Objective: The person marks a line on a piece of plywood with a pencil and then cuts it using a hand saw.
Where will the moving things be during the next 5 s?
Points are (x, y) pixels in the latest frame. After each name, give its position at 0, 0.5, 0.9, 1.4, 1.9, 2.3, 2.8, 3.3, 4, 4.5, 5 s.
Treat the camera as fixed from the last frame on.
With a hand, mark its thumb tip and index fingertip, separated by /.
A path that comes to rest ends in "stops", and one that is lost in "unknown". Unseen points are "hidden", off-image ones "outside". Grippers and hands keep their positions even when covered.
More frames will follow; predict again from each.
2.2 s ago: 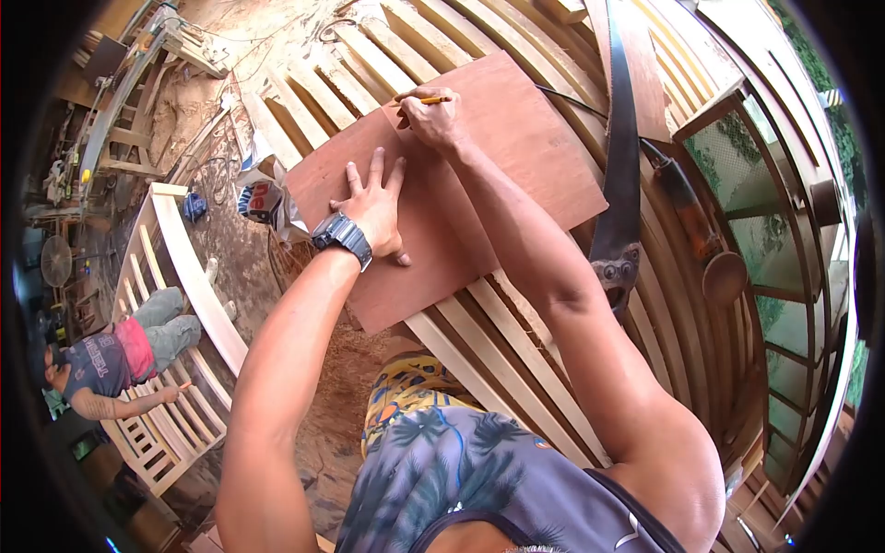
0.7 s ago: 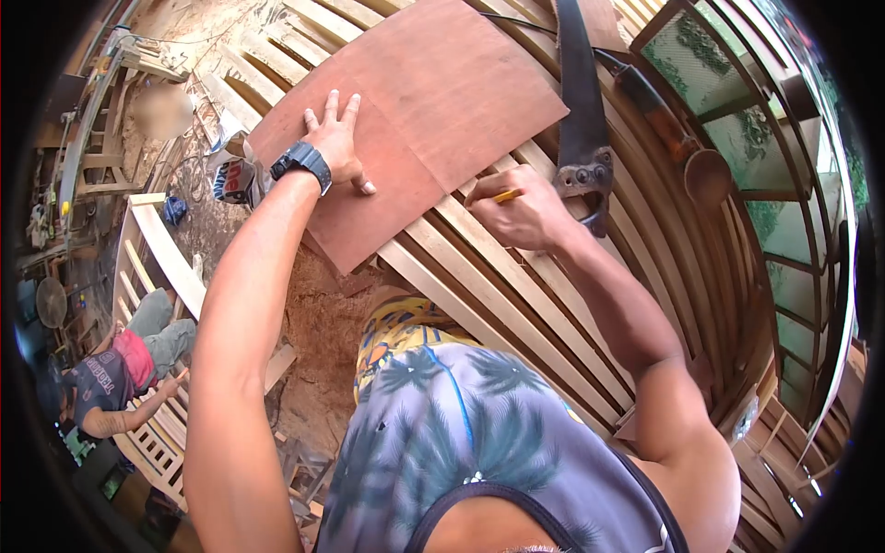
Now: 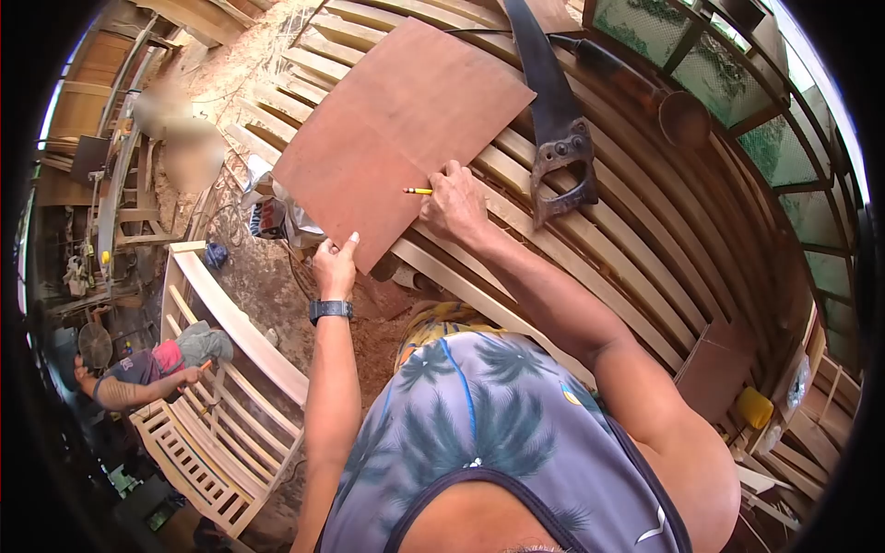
yellow pencil: (419, 191) (498, 205) (626, 290) (703, 354) (657, 226) (712, 274) (705, 251) (696, 226) (674, 232) (659, 249) (659, 249)
small plywood piece: (354, 180) (377, 198) (623, 243) (665, 275) (651, 257) stops
large plywood sheet: (422, 118) (422, 118) (402, 139) (386, 135) (376, 155) (377, 159) (371, 143) (353, 140) (359, 142) (377, 155) (390, 165)
left hand: (355, 234)/(339, 233) (374, 274)/(365, 271) (317, 142)/(296, 144) (289, 137)/(252, 161) (280, 162)/(265, 185) (274, 171)/(271, 187) (276, 168)/(270, 174) (288, 157)/(283, 162) (319, 156)/(310, 154) (304, 148)/(292, 151) (299, 161)/(264, 169)
right hand: (431, 195)/(435, 184) (469, 209)/(479, 226) (697, 313)/(689, 309) (693, 350)/(695, 351) (662, 239)/(662, 227) (705, 271)/(706, 276) (695, 265)/(698, 266) (694, 236)/(696, 229) (661, 245)/(676, 239) (601, 230)/(622, 208) (569, 183)/(573, 206)

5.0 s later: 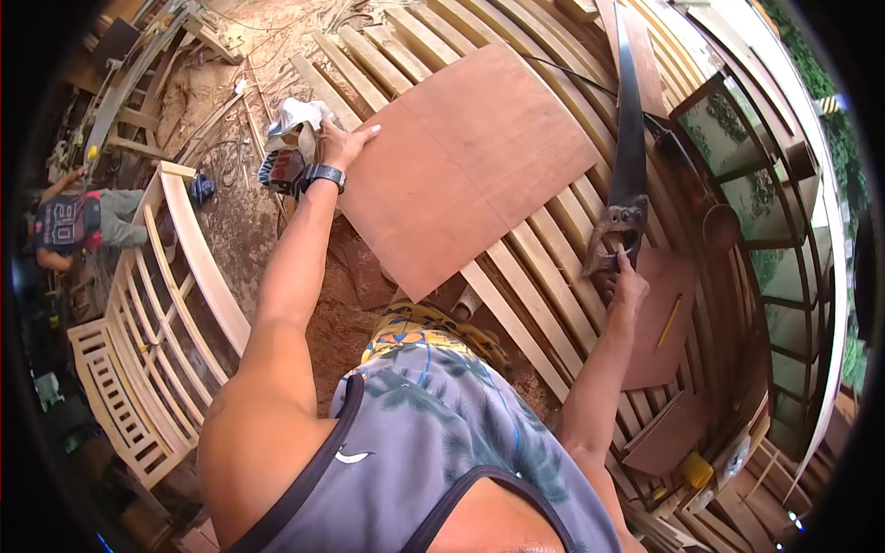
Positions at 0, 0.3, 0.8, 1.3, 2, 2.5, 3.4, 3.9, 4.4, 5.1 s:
large plywood sheet: (460, 169) (447, 173) (437, 173) (435, 175) stops
hand saw: (628, 166) (636, 156) (665, 158) (463, 200) (448, 193) (464, 215) (402, 141) (420, 158) (453, 198) (418, 159)
left hand: (375, 128)/(327, 119) (359, 135)/(333, 137) (362, 120)/(333, 131) (364, 112)/(347, 121) (357, 110)/(341, 125) (353, 112)/(340, 123) (361, 117)/(340, 123) (363, 110)/(336, 125) (361, 114)/(338, 125) (358, 113)/(343, 130)
right hand: (620, 248)/(613, 267) (635, 252)/(626, 253) (647, 314)/(643, 289) (509, 300)/(519, 294) (493, 286)/(496, 241) (516, 302)/(516, 288) (432, 211)/(435, 187) (444, 226)/(449, 198) (490, 285)/(496, 251) (445, 228)/(451, 208)

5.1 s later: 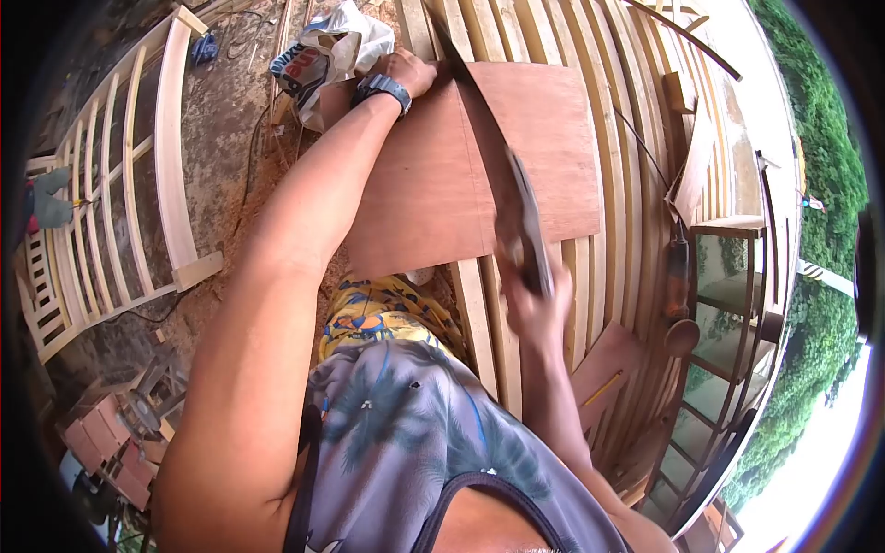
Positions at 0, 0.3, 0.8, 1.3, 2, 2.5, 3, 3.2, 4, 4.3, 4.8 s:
hand saw: (498, 159) (490, 128) (473, 85) (520, 233) (527, 254) (500, 156) (470, 93) (521, 221) (530, 254) (479, 116) (504, 189)
left hand: (433, 60)/(403, 65) (439, 62)/(405, 68) (436, 69)/(405, 67) (432, 83)/(418, 78) (443, 90)/(405, 75) (435, 84)/(406, 75) (428, 89)/(405, 75) (450, 89)/(399, 72) stops
right hand: (500, 252)/(510, 232) (494, 215)/(504, 202) (474, 158)/(483, 155) (524, 354)/(540, 320) (531, 376)/(548, 338) (505, 246)/(514, 225) (475, 157)/(485, 164) (530, 333)/(540, 301) (541, 366)/(546, 353) (475, 173)/(488, 168) (507, 269)/(516, 247)

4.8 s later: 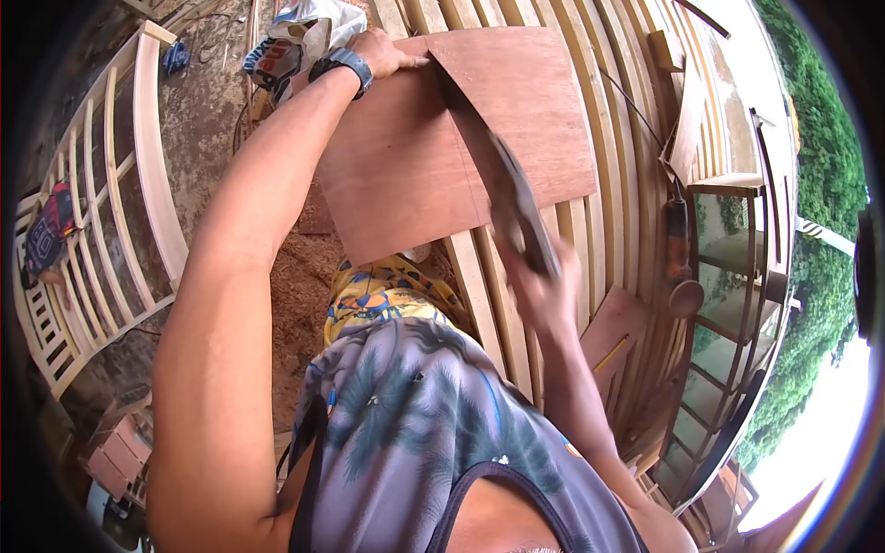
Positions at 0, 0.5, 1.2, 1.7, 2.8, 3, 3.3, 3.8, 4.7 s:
large plywood sheet: (449, 141) (450, 142) (452, 141) (442, 108) stops
hand saw: (489, 159) (521, 240) (519, 241) (457, 74) (457, 87) (507, 197) (478, 132) (515, 227) (469, 112)
left hand: (426, 65)/(375, 53) (426, 65)/(374, 55) (424, 63)/(375, 54) (420, 130)/(417, 55) (428, 142)/(430, 74) (428, 139)/(424, 55) stops
right hand: (501, 242)/(508, 218) (535, 348)/(545, 318) (529, 350)/(542, 314) (452, 126)/(462, 128) (465, 161)/(476, 147) (518, 306)/(533, 267) (483, 212)/(496, 193) (524, 336)/(541, 298) (471, 177)/(481, 171)

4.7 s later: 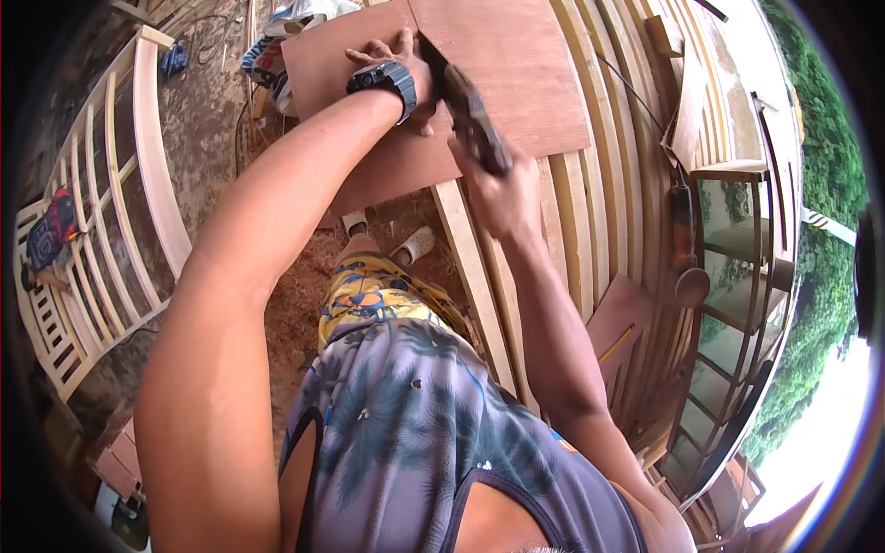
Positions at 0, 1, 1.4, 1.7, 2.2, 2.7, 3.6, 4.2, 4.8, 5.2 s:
hand saw: (460, 97) (512, 217) (503, 194) (492, 174) (523, 251) (469, 134) (524, 259) (513, 236) (502, 217) (468, 145)
left hand: (420, 129)/(417, 45) (420, 110)/(416, 44) (415, 93)/(415, 41) (417, 97)/(415, 40) (414, 103)/(413, 43) (415, 98)/(436, 43) (420, 115)/(439, 42) (424, 115)/(439, 42) (419, 108)/(437, 40) (413, 95)/(435, 42)
right hand: (464, 161)/(475, 155) (524, 318)/(535, 287) (512, 292)/(523, 264) (500, 261)/(512, 237) (532, 355)/(546, 324) (471, 195)/(482, 188) (535, 362)/(546, 332) (522, 332)/(532, 305) (510, 302)/(520, 277) (471, 203)/(480, 191)

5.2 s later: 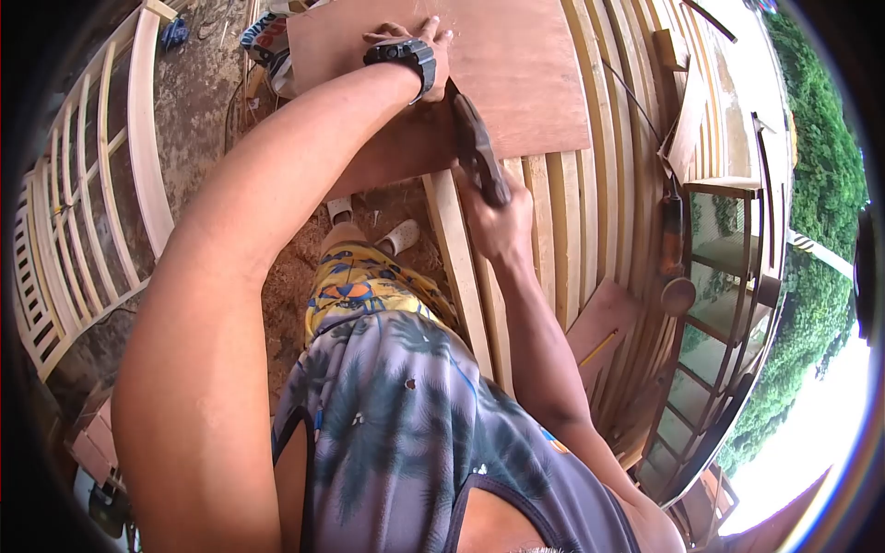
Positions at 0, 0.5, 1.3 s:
hand saw: (470, 135) (495, 199) (477, 151)
left hand: (417, 81)/(444, 30) (423, 106)/(449, 32) (418, 91)/(449, 33)
right hand: (468, 194)/(478, 183) (505, 282)/(509, 258) (470, 220)/(480, 200)

